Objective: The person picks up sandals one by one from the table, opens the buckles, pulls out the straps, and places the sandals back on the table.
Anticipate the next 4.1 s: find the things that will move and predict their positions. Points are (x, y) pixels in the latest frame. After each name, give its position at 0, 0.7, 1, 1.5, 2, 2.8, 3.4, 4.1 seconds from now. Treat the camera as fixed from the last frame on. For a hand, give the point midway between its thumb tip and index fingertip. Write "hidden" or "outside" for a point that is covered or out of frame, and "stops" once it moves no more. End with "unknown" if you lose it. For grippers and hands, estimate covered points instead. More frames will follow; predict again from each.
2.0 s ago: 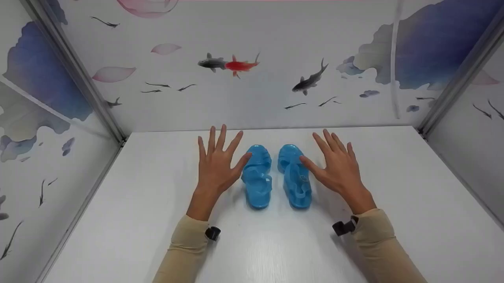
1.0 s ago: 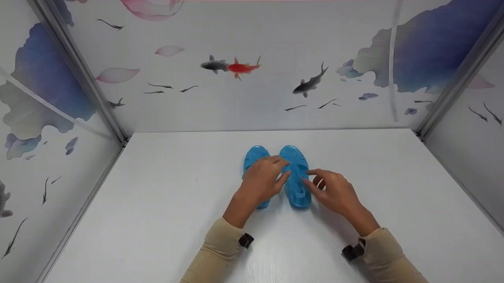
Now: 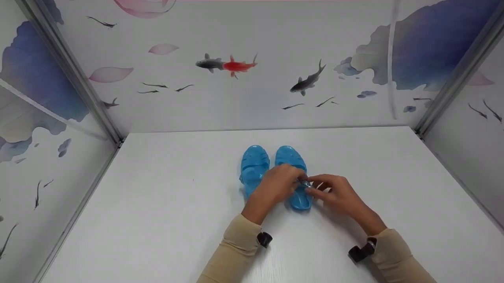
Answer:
left hand: (306, 182) (313, 191) stops
right hand: (310, 186) (316, 193) (318, 196) (317, 198) (315, 194) stops

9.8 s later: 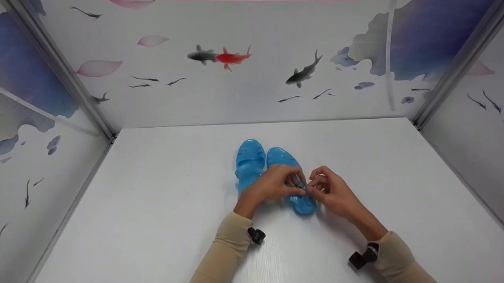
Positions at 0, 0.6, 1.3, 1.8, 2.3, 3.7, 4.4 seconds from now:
left hand: (308, 188) (308, 190) (307, 189) (304, 184) (304, 175) (304, 180) (304, 180)

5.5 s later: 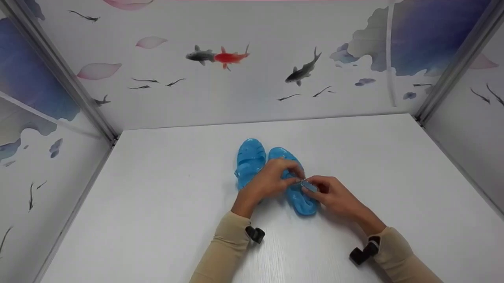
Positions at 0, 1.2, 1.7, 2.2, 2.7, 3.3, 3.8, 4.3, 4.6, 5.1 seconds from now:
blue jelly sandal: (294, 182) (293, 182) (294, 182) (298, 179) (301, 171) stops
left hand: (305, 179) (299, 176) (303, 169) (303, 173) (306, 169) (275, 154) (245, 162) (243, 169) (247, 172) (248, 175)
right hand: (304, 190) (305, 189) (306, 186) (313, 176) (314, 174) (313, 169) (284, 166) (258, 165) (250, 171) (252, 173)

